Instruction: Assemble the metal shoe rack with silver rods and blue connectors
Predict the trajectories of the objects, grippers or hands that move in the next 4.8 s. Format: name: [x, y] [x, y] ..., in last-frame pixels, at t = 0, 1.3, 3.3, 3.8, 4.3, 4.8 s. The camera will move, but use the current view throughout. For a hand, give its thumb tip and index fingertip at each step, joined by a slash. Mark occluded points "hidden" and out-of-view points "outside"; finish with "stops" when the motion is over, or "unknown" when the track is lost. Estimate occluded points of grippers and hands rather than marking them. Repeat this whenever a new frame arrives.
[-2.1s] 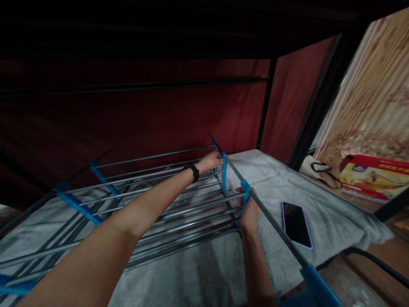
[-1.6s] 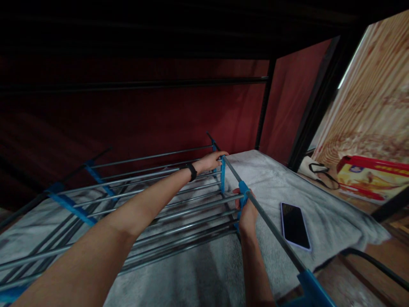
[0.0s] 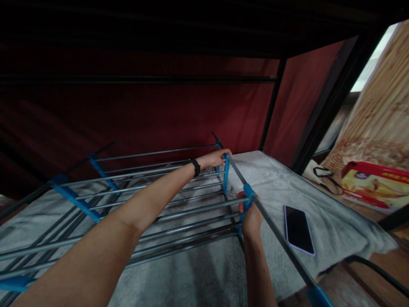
left hand: [223, 165]/[230, 160] [223, 167]/[229, 161] [229, 239]/[233, 234] [232, 239]/[236, 229] [231, 239]/[235, 232] [233, 241]/[237, 236]
right hand: [252, 192]/[239, 198] [249, 193]/[236, 198] [243, 206]/[238, 206] unknown

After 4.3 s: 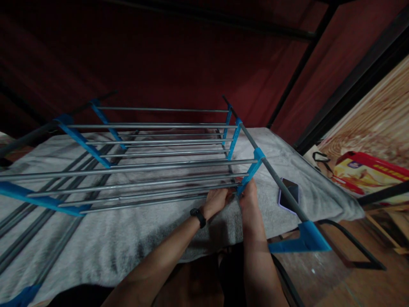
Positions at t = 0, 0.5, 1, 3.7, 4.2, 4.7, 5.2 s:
metal shoe rack with blue connectors: [171, 159] [170, 159] [159, 169] [162, 162] [155, 168] [145, 177] [145, 177]
left hand: [231, 196]/[234, 192] [233, 197]/[236, 195] [182, 205]/[185, 199] [103, 211]/[90, 209] unknown

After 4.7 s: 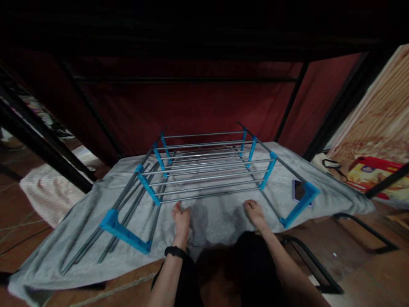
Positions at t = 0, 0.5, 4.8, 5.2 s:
left hand: [185, 209]/[179, 204] [192, 224]/[189, 213] [195, 266]/[199, 259] [214, 255]/[216, 246]
right hand: [249, 201]/[247, 200] [248, 217]/[245, 207] [260, 227]/[257, 232] [272, 233]/[269, 239]

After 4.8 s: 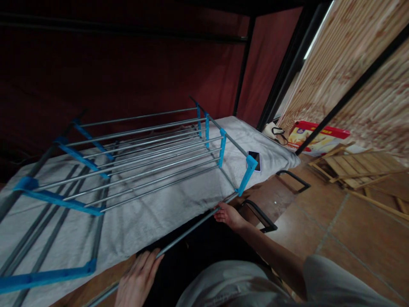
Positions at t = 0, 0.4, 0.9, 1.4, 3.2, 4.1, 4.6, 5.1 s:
silver metal rod: [176, 241] [180, 235] [177, 229] [171, 229] [184, 227] [185, 222] [188, 221] [188, 220]
left hand: [154, 265]/[160, 254] [172, 247]/[176, 236] [182, 230]/[195, 218] [183, 226]/[195, 214] [193, 236]/[198, 226] [95, 280]/[97, 271] [99, 278]/[97, 268] [99, 277]/[97, 268]
right hand: [218, 203]/[215, 209] [227, 207]/[226, 212] [242, 198]/[237, 191] [242, 199]/[239, 190] [97, 281]/[96, 280] [102, 271]/[96, 272] [111, 270]/[111, 271] [112, 268]/[107, 273]

